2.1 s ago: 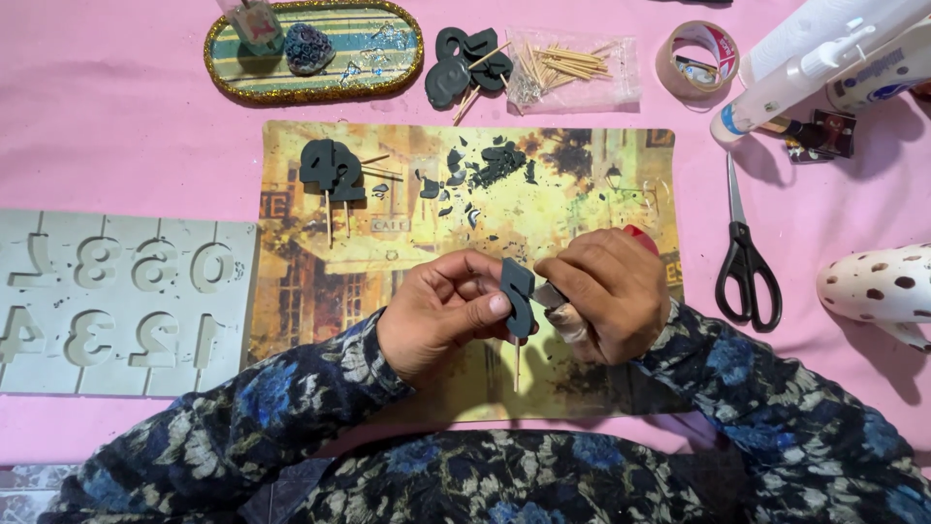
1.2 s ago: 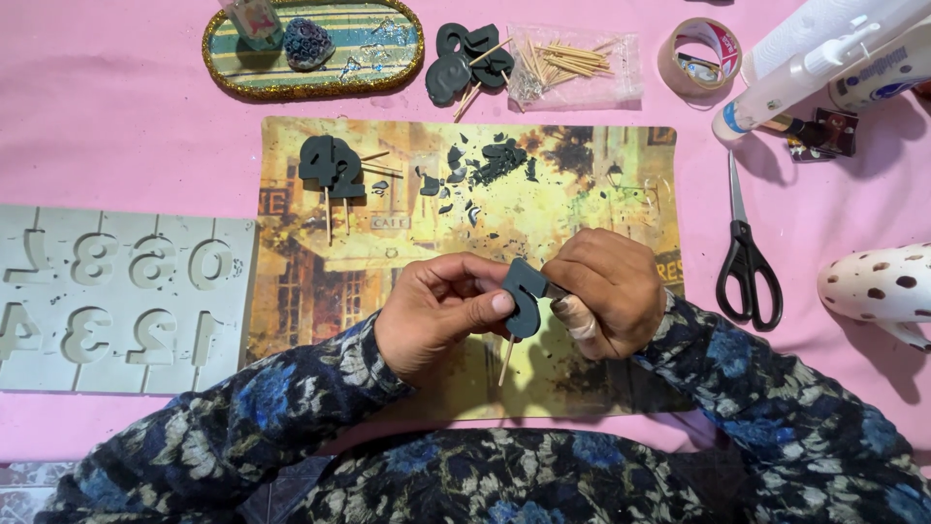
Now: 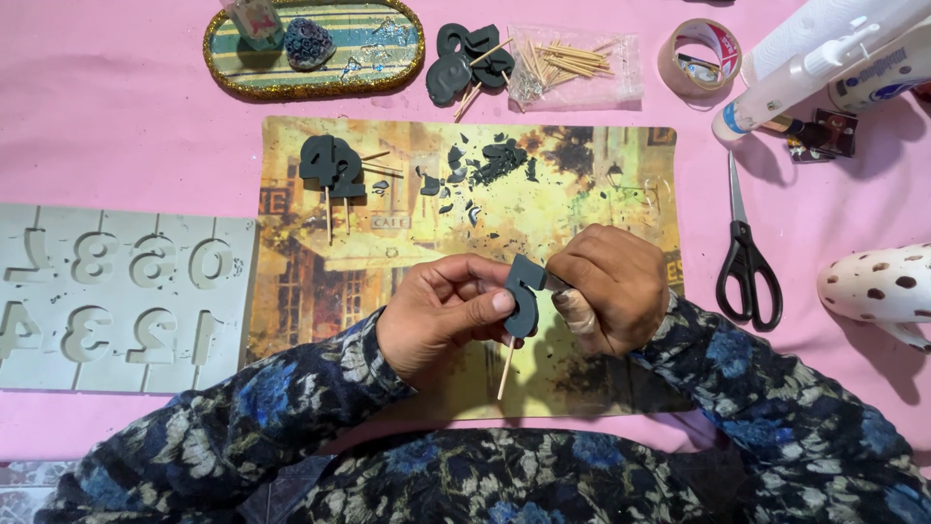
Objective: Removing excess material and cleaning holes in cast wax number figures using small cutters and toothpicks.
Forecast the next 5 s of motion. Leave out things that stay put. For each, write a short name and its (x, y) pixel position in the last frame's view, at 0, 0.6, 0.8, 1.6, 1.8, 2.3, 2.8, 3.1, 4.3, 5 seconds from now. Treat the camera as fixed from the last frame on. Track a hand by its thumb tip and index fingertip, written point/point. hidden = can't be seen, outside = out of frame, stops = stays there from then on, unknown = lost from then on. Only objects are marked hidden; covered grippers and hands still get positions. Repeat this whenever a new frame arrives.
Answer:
dark wax number 5 on a toothpick: (524, 295) (522, 298) (519, 294) (517, 281) (492, 257) (487, 254) (484, 250) (491, 258) (519, 284) (517, 284)
small cutter with red handle: (557, 284) (553, 283) (555, 280) (551, 269) (550, 258) (556, 288) (550, 304) (548, 259) (546, 275) (550, 274)
left hand: (510, 299)/(515, 280) (509, 302)/(517, 283) (505, 294)/(511, 276) (504, 284)/(499, 261) (498, 271)/(488, 245) (483, 259)/(480, 232) (484, 260)/(474, 225) (483, 264)/(473, 220) (505, 284)/(500, 250) (500, 281)/(495, 246)
right hand: (563, 297)/(545, 278) (562, 294)/(545, 290) (567, 291)/(546, 287) (567, 295)/(545, 272) (568, 271)/(546, 259) (528, 296)/(513, 259) (517, 302)/(491, 254) (543, 280)/(529, 252) (543, 294)/(544, 271) (554, 289)/(546, 281)

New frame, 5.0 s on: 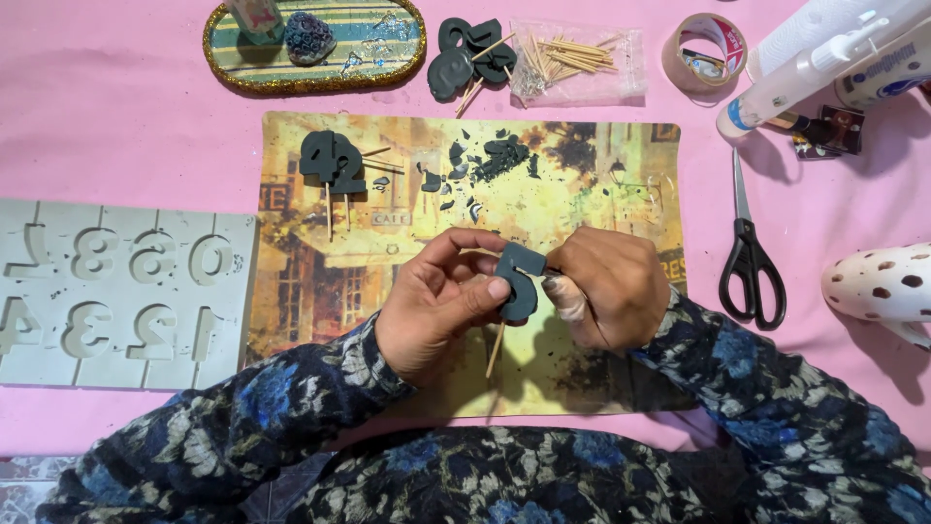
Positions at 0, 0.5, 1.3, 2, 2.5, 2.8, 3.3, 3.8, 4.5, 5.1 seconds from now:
dark wax number 5 on a toothpick: (519, 282) (515, 274) (507, 270) (501, 266) (512, 276) (513, 278) (512, 280) (512, 278) (483, 257) (479, 261)
small cutter with red handle: (553, 272) (550, 268) (552, 269) (552, 274) (540, 283) (538, 285) (533, 293) (529, 296) (566, 247) (552, 251)
left hand: (503, 279)/(498, 244) (503, 278)/(493, 253) (496, 272)/(498, 244) (497, 278)/(505, 239) (505, 287)/(518, 239) (504, 287)/(520, 246) (505, 291)/(520, 251) (503, 290)/(518, 252) (488, 259)/(490, 218) (485, 254)/(478, 228)
right hand: (557, 287)/(549, 279) (551, 286)/(547, 272) (557, 293)/(549, 266) (567, 289)/(557, 286) (557, 264)/(561, 303) (557, 267)/(543, 301) (552, 278)/(516, 280) (543, 282)/(535, 305) (551, 262)/(567, 267) (565, 251)/(547, 262)

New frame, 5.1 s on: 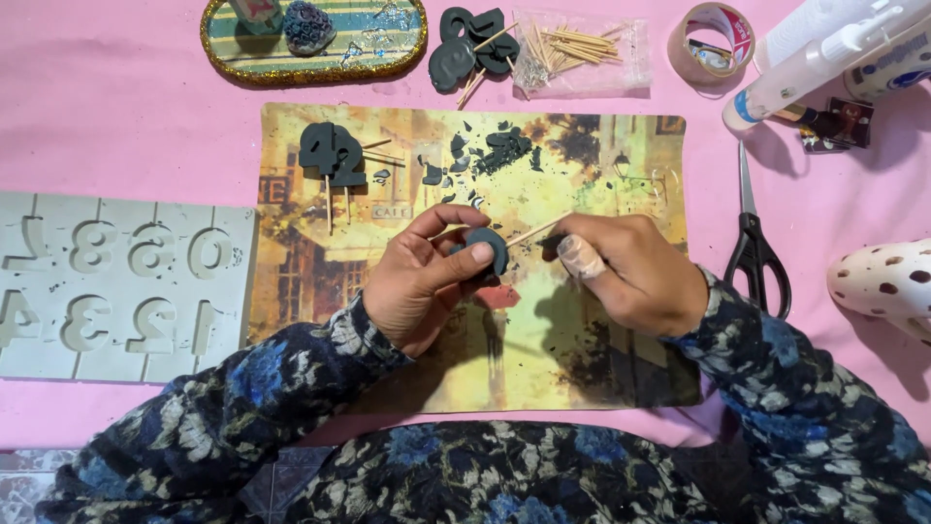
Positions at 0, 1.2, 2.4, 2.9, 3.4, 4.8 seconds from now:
dark wax number 5 on a toothpick: (483, 253) (505, 289) (522, 302) (528, 295) (533, 298) (536, 297)
small cutter with red handle: (556, 245) (547, 287) (549, 289) (553, 274) stops
left hand: (489, 247)/(482, 221) (500, 272)/(504, 252) (520, 300)/(510, 255) (517, 298)/(507, 254) (521, 304)/(512, 263) (521, 307)/(510, 263)
right hand: (568, 244)/(551, 255) (564, 293)/(555, 297) (557, 300)/(543, 286) (564, 289)/(552, 276) (563, 286)/(551, 277) (559, 286)/(558, 265)

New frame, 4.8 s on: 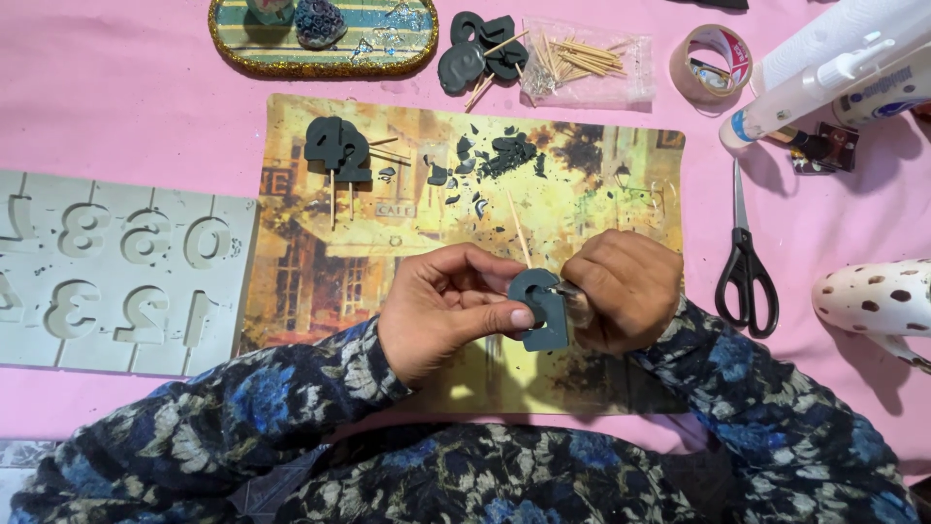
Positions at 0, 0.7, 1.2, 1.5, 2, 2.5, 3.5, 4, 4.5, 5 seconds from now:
small cutter with red handle: (567, 290) (563, 288) (563, 295) (565, 302) (567, 301) (573, 310) (565, 308) (560, 315) (561, 308) (559, 297)
left hand: (526, 318)/(515, 272) (526, 314)/(514, 274) (527, 320)/(518, 276) (533, 317)/(521, 274) (534, 306)/(526, 264) (534, 303)/(525, 263) (540, 331)/(533, 269) (536, 321)/(531, 263) (534, 318)/(520, 270) (528, 317)/(511, 277)
right hand: (569, 300)/(564, 277) (563, 305)/(556, 289) (568, 301)/(554, 298) (569, 311)/(554, 296) (577, 309)/(556, 299) (581, 321)/(565, 298) (561, 318)/(554, 292) (566, 319)/(557, 306) (555, 318)/(549, 298) (552, 314)/(545, 294)

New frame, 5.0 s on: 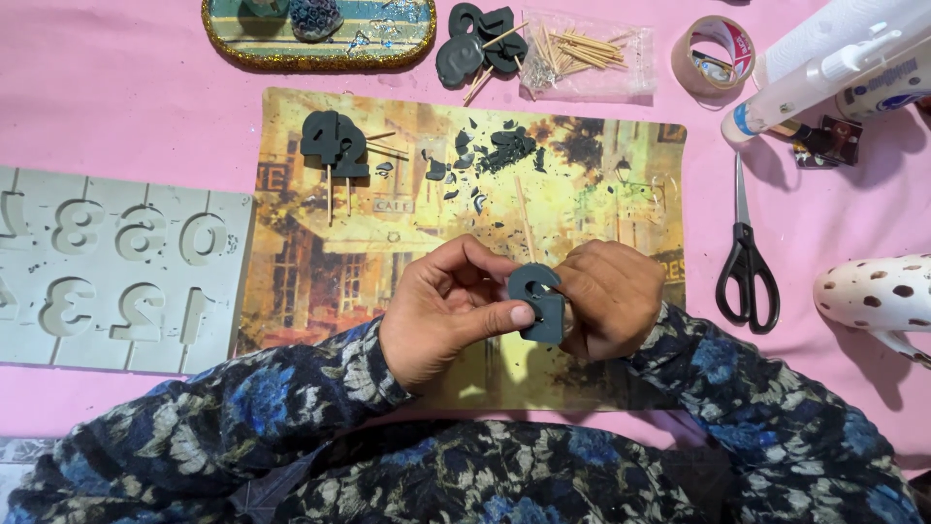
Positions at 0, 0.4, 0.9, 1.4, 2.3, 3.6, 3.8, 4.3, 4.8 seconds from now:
dark wax number 5 on a toothpick: (538, 303) (544, 299) (546, 296) (547, 297) (552, 291) (531, 277) (532, 297) (541, 305) (540, 322)
small cutter with red handle: (561, 291) (556, 282) hidden hidden hidden (582, 240) (556, 261) (558, 277) hidden
left hand: (530, 311)/(512, 271) (527, 299)/(517, 277) (528, 301)/(519, 277) (531, 304)/(525, 285) (528, 295)/(529, 288) (518, 264)/(509, 241) (519, 266)/(515, 243) (521, 278)/(520, 256) (526, 288)/(526, 264)
right hand: (554, 308)/(546, 288) (553, 304)/(546, 284) (545, 306)/(541, 286) (535, 319)/(543, 287) (543, 326)/(547, 294) (561, 248)/(559, 245) (559, 264)/(560, 278) (564, 288)/(557, 295) (564, 294)/(532, 301)

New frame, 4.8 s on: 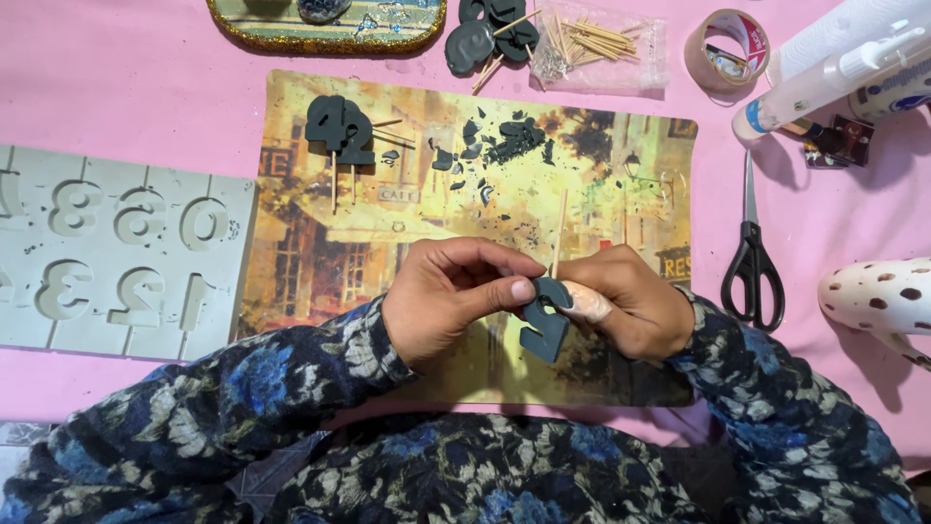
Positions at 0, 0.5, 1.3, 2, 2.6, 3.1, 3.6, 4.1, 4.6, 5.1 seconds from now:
dark wax number 5 on a toothpick: (547, 319) (544, 320) (526, 282) (525, 257) (533, 255) (539, 260) (542, 263) (546, 273) (542, 265) (548, 274)
small cutter with red handle: hidden hidden (621, 257) (627, 237) (569, 255) (566, 255) (568, 257) (573, 267) stops
left hand: (535, 283)/(535, 260) (534, 288)/(535, 261) (539, 267)/(530, 243) (530, 270)/(527, 247) (531, 259)/(525, 218) (537, 275)/(528, 225) (541, 280)/(535, 230) (541, 288)/(543, 237) (542, 286)/(535, 229) (546, 292)/(545, 238)
right hand: (572, 290)/(539, 297) (570, 297)/(551, 321) (560, 259)/(549, 208) (573, 240)/(581, 230) (562, 264)/(567, 240) (566, 263)/(562, 247) (562, 268)/(562, 247) (569, 274)/(571, 268) (565, 266)/(566, 252) (566, 272)/(564, 260)

